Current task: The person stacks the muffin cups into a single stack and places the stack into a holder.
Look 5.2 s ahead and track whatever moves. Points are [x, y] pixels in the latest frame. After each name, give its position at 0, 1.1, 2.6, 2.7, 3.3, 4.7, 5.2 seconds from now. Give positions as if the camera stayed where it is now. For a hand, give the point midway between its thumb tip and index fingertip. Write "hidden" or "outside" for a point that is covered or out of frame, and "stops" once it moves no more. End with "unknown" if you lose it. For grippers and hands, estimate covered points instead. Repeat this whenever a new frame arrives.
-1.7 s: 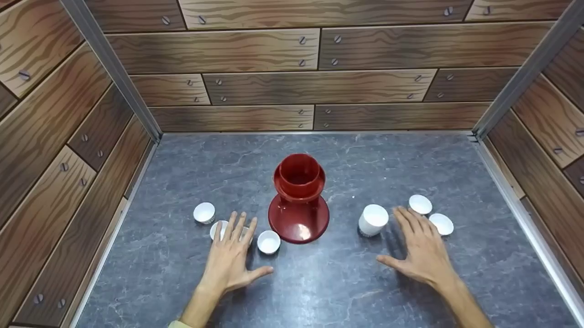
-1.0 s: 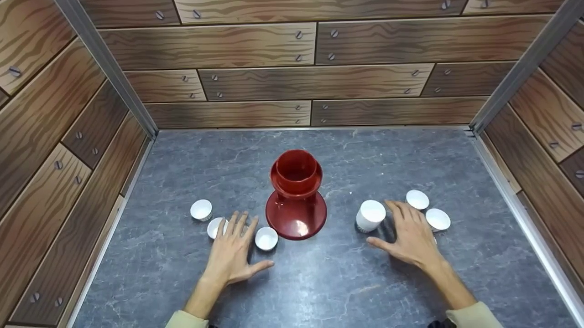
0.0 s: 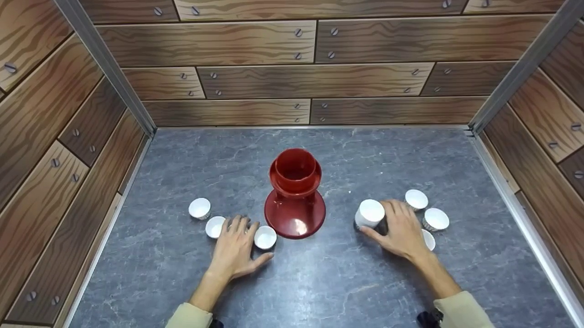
stack of white muffin cups: [370, 214] [368, 215] [353, 228] [351, 230] [348, 232] [349, 236] [351, 239]
white muffin cup: [265, 238] [265, 237] [290, 241] [292, 243] [301, 242] [329, 232] [339, 231]
left hand: [275, 241] [274, 241] [297, 244] [300, 245] [310, 243] [336, 236] [345, 233]
right hand: [376, 220] [376, 221] [360, 233] [358, 235] [355, 236] [353, 241] [352, 241]

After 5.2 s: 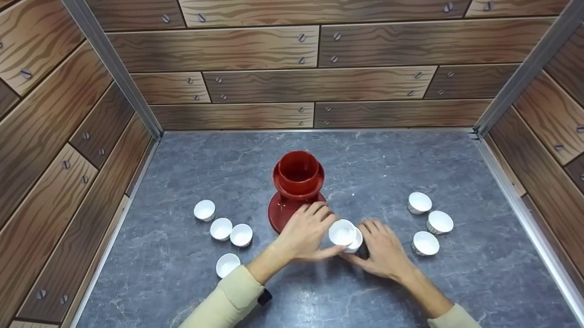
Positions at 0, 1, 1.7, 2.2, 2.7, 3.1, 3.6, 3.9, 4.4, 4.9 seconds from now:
left hand: [348, 235] [357, 236] [356, 238] [356, 238] [353, 239] [343, 240] [323, 239] [311, 237] [289, 233] [272, 233]

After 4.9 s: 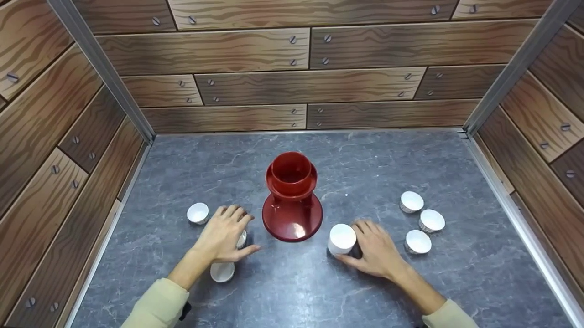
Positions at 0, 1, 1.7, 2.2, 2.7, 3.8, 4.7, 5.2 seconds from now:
white muffin cup: [240, 238] [240, 238] [236, 235] [237, 236] [241, 236] [260, 243] [277, 244] [291, 245]
left hand: [266, 234] [251, 234] [248, 236] [248, 237] [252, 238] [270, 244] [287, 245] [300, 247]

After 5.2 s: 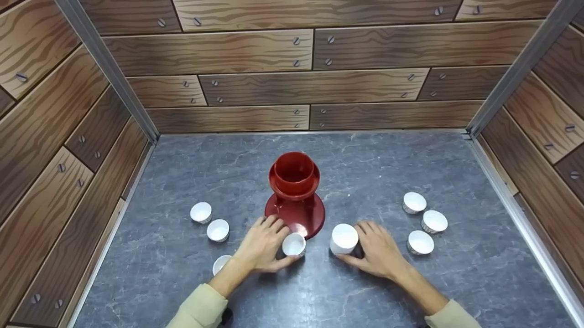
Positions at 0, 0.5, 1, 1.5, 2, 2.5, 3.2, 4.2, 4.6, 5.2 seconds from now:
white muffin cup: [294, 244] [305, 243] [314, 243] [321, 240] [332, 238] [340, 235] [344, 235] stops
left hand: [302, 246] [314, 246] [321, 246] [328, 243] [339, 241] [346, 237] [350, 237] [352, 239] [352, 238] [346, 240]

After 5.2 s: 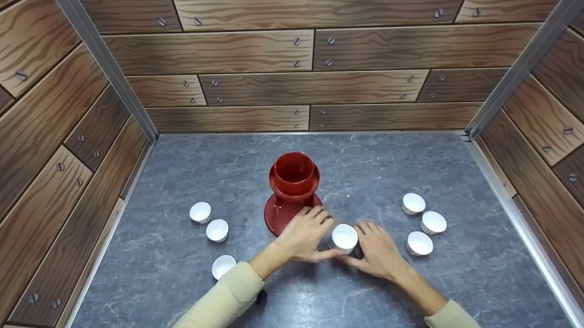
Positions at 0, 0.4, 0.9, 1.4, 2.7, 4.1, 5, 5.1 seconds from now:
white muffin cup: [224, 267] [224, 267] [224, 267] [224, 267] [224, 267] [225, 270] [242, 271] [245, 270]
left hand: [346, 240] [332, 243] [312, 247] [292, 252] [249, 266] [237, 273] [253, 273] [256, 273]

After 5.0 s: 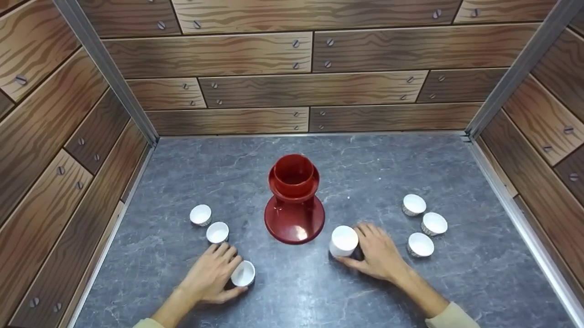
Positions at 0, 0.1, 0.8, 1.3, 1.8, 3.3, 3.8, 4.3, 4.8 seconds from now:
white muffin cup: [243, 273] [245, 273] [266, 270] [281, 268] [291, 267] [321, 251] [325, 246] [331, 242] [337, 240]
left hand: [253, 276] [256, 275] [277, 272] [291, 271] [300, 269] [329, 254] [333, 248] [338, 244] [343, 241]

